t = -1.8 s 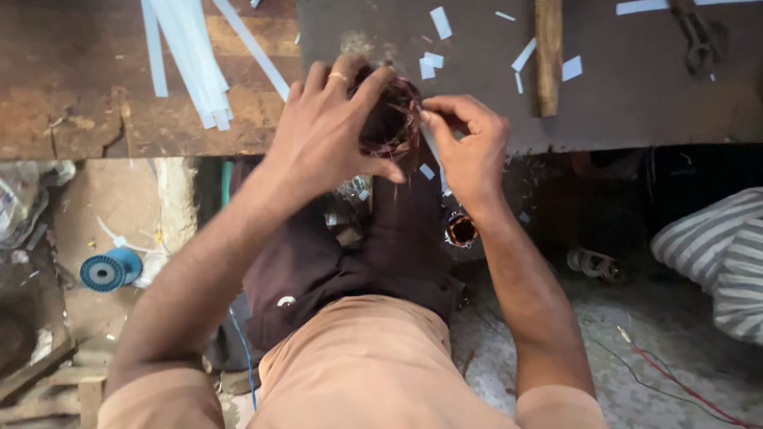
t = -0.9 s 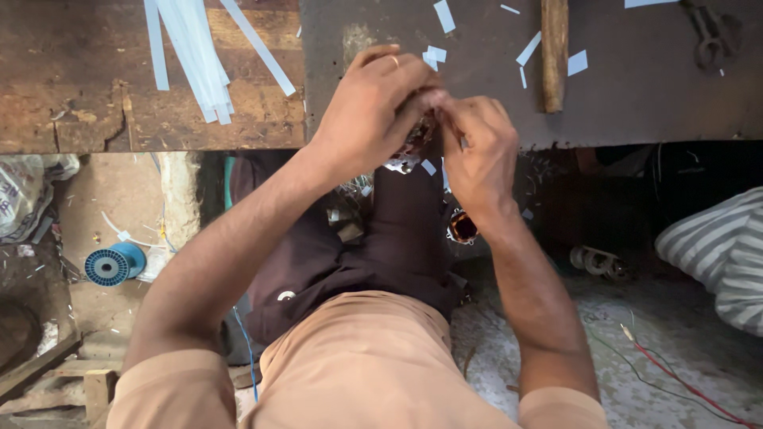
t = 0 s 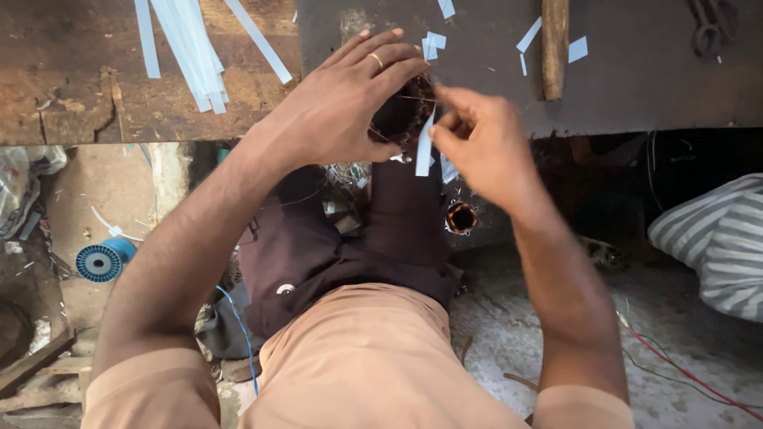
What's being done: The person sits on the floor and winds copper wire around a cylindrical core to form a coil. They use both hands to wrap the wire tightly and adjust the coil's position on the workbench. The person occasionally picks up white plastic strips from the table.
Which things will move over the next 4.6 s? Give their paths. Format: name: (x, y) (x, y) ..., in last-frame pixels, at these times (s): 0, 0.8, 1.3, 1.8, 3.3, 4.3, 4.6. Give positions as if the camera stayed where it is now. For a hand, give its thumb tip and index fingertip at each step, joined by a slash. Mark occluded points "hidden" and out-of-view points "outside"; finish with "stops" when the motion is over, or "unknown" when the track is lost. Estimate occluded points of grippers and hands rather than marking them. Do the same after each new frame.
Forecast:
copper-wound motor stator: (397, 107) (375, 109) (381, 108) (384, 109) (385, 94) (380, 97) (382, 100)
short white plastic strip: (426, 143) hidden hidden (426, 120) hidden hidden hidden
left hand: (393, 147)/(419, 56) (368, 161)/(384, 52) (392, 170)/(381, 57) (393, 165)/(386, 57) (406, 158)/(341, 24) (365, 149)/(318, 77) (384, 151)/(353, 64)
right hand: (431, 129)/(432, 85) (417, 112)/(418, 93) (423, 116)/(419, 94) (431, 106)/(420, 94) (441, 145)/(435, 118) (404, 87)/(413, 64) (407, 89)/(409, 64)

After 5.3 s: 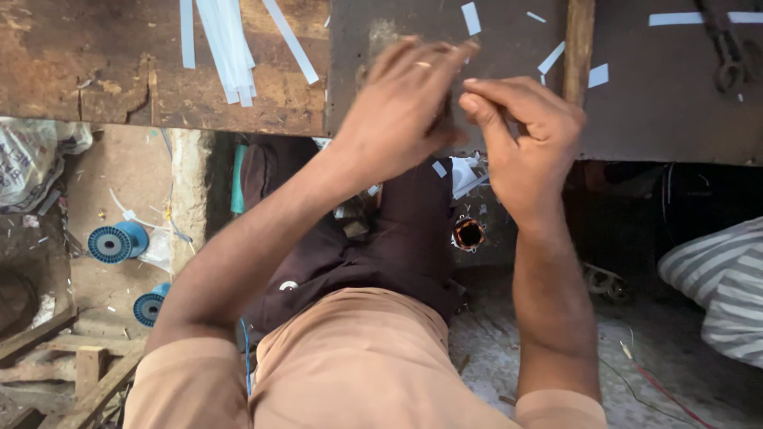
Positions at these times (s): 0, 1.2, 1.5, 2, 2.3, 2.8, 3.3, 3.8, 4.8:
copper-wound motor stator: (420, 107) (405, 95) stops
left hand: (458, 136)/(457, 45) (392, 109)/(347, 17) (453, 114)/(452, 111) (385, 171)/(397, 184) (407, 165)/(428, 180) (381, 156)/(406, 169) (411, 210)/(416, 206) (416, 187)/(423, 173) (398, 192)/(416, 170)
right hand: (468, 99)/(474, 84) (448, 37)/outside (539, 99)/(511, 78) (425, 134)/(428, 125) (430, 227)/(429, 219) (425, 196)/(422, 190) (421, 191)/(425, 177) (433, 226)/(436, 222) (426, 198)/(426, 189)

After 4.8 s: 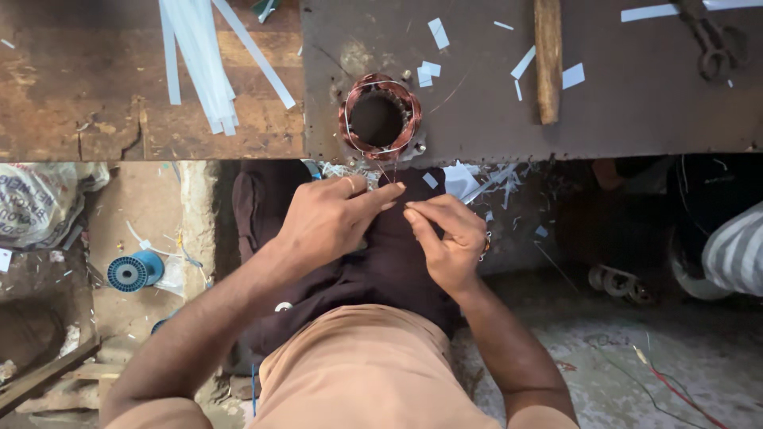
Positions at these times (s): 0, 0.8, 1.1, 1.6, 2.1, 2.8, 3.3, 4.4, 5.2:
copper-wound motor stator: (379, 117) (367, 119) (371, 119) (358, 106) (358, 106) (358, 106) (358, 106) (371, 116) (359, 106)
left hand: (384, 208)/(399, 186) (331, 179)/(311, 143) (385, 205)/(394, 187) (370, 168)/(391, 177) (371, 188)/(375, 167) (379, 186)/(389, 171) (371, 196)/(391, 172) (382, 199)/(391, 179) (402, 231)/(409, 234)
right hand: (413, 212)/(412, 203) (391, 203)/(392, 184) (391, 146)/(404, 120) (399, 231)/(396, 219) (423, 209)/(416, 210) (434, 183)/(431, 177) (402, 198)/(401, 190) (376, 137)/(389, 115) (403, 182)/(387, 172)

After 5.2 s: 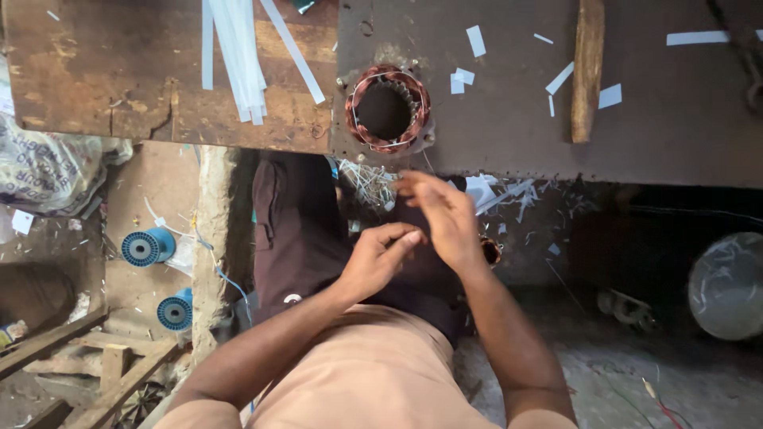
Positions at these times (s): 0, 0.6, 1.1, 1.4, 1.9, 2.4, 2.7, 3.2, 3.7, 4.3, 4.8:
left hand: (416, 234)/(423, 237) (398, 187)/(411, 200) (390, 196)/(394, 178) (401, 189)/(408, 179) (402, 187)/(407, 176) (395, 202)/(413, 178) (394, 192)/(412, 180) (336, 171)/(315, 124) (381, 177)/(398, 187) (389, 186)/(406, 194) (396, 236)/(401, 227)
right hand: (423, 185)/(406, 174) (419, 221)/(414, 217) (423, 220)/(425, 214) (468, 195)/(471, 195) (441, 164)/(439, 159) (418, 203)/(420, 195) (449, 163)/(444, 145) (418, 187)/(409, 173) (443, 150)/(444, 137) (440, 201)/(447, 168) (393, 185)/(392, 172)

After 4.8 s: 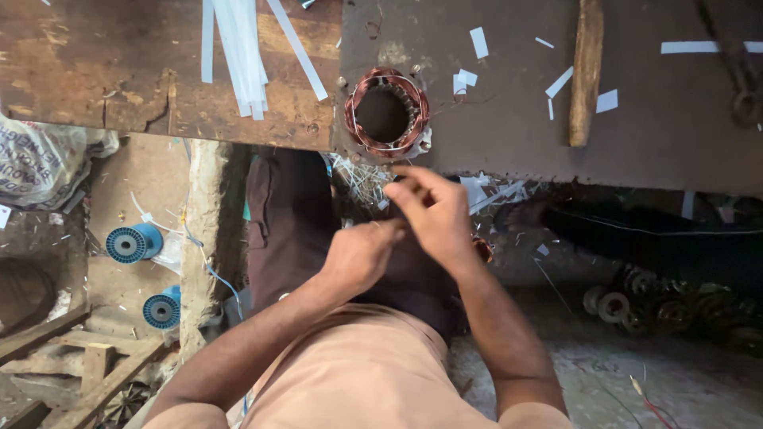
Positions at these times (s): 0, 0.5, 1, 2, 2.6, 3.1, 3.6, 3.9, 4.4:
left hand: (397, 238)/(402, 229) (418, 176)/(433, 193) (388, 195)/(398, 193) (380, 199)/(390, 180) (375, 197)/(388, 179) (364, 206)/(391, 182) (381, 189)/(389, 174) (347, 166)/(342, 165) (362, 100)/(338, 84)
right hand: (397, 187)/(395, 175) (425, 229)/(422, 221) (426, 191)/(418, 193) (398, 229)/(404, 224) (413, 207)/(414, 207) (400, 205)/(402, 197) (422, 177)/(410, 178) (393, 184)/(378, 189) (432, 135)/(442, 122)

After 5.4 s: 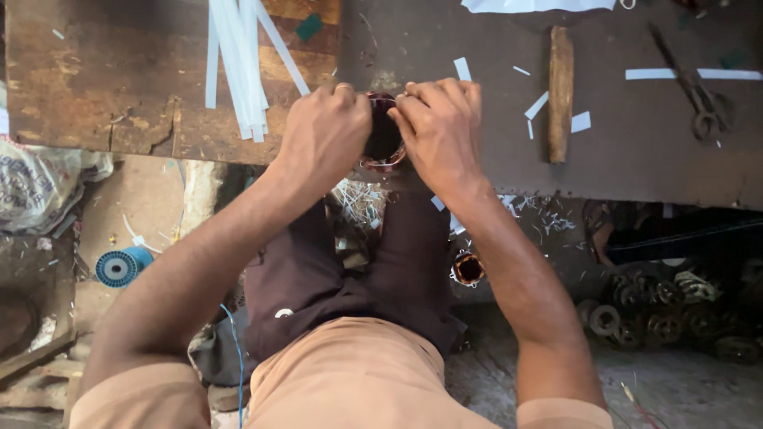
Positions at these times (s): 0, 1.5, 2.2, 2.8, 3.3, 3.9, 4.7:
copper-wound motor stator: (381, 131) (579, 234) (471, 284) (457, 293) (460, 296) (455, 295) (452, 297)
left hand: (348, 124)/(349, 113) (431, 220)/(424, 221) (454, 212)/(456, 205) (463, 205)/(466, 200) (466, 199)/(478, 190) (460, 182)/(473, 170) (453, 171)/(464, 159)
right hand: (392, 114)/(399, 102) (601, 240)/(627, 248) (481, 282)/(489, 274) (475, 282)/(494, 282) (474, 285)/(494, 286) (466, 288)/(489, 291) (466, 289)/(489, 291)

